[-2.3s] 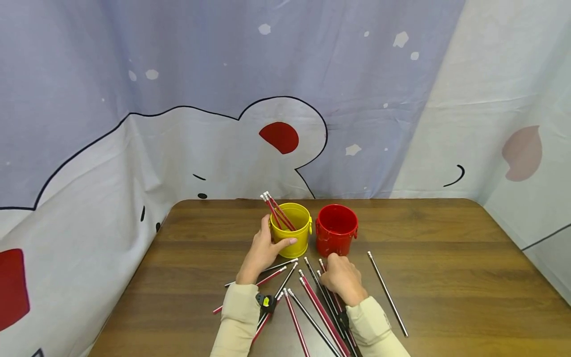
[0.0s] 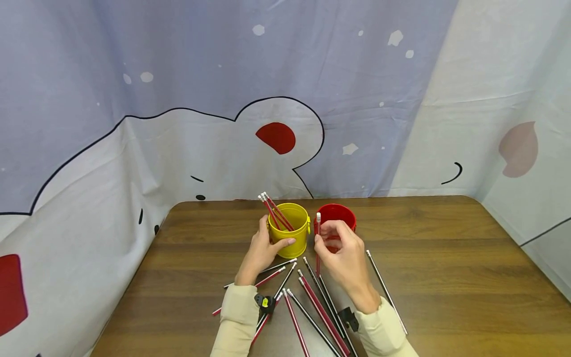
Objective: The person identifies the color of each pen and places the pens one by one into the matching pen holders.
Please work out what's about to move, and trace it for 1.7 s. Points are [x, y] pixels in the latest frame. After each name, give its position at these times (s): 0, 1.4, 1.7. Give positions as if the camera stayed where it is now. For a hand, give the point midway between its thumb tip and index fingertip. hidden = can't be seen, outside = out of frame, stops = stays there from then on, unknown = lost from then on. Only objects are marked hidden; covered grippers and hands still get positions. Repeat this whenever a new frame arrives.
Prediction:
red pencil with white eraser: [319, 247] [311, 220] [304, 206]
right hand: [318, 233] [311, 206] [304, 191]

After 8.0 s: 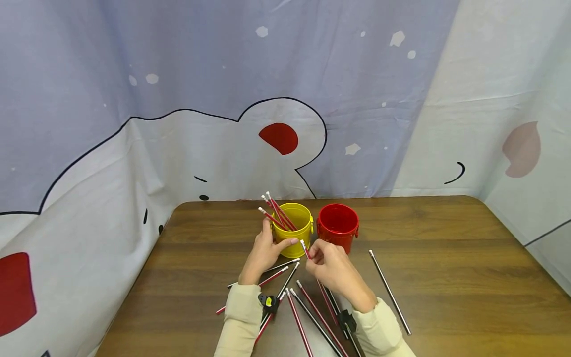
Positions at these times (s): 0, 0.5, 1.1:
red pencil with white eraser: [319, 283] [315, 278] [313, 267]
right hand: [309, 260] [309, 256] [308, 248]

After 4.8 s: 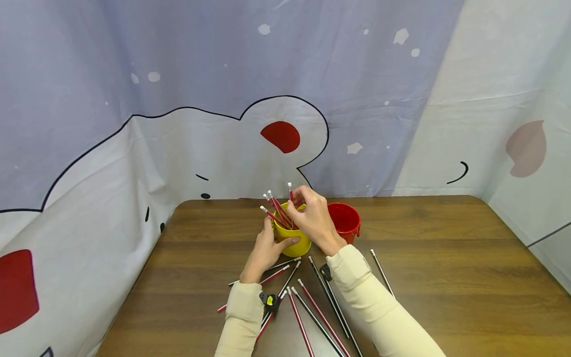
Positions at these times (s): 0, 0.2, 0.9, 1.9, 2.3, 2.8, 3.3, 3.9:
red pencil with white eraser: hidden [293, 211] [293, 218] [279, 216] stops

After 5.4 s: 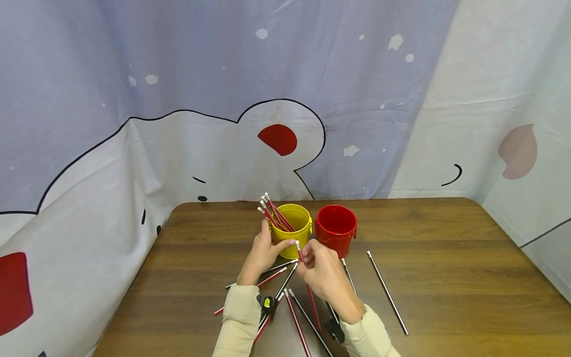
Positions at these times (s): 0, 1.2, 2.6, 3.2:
red pencil with white eraser: [309, 289] [303, 261] [300, 214] [295, 197]
right hand: [301, 261] [302, 247] [300, 198] [295, 180]

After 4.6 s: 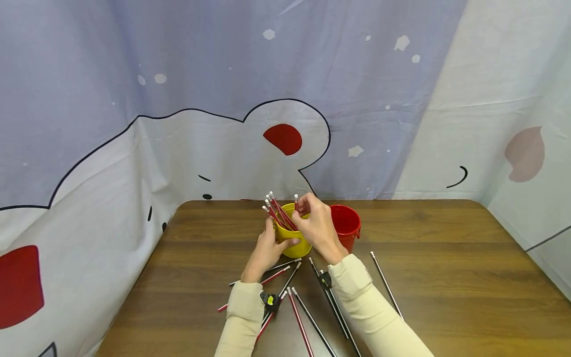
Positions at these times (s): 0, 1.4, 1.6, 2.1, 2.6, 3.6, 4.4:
red pencil with white eraser: [297, 215] [281, 217] [281, 217] hidden hidden hidden hidden
right hand: [295, 209] [303, 233] [304, 241] [298, 276] [295, 302] [293, 306] [288, 302]

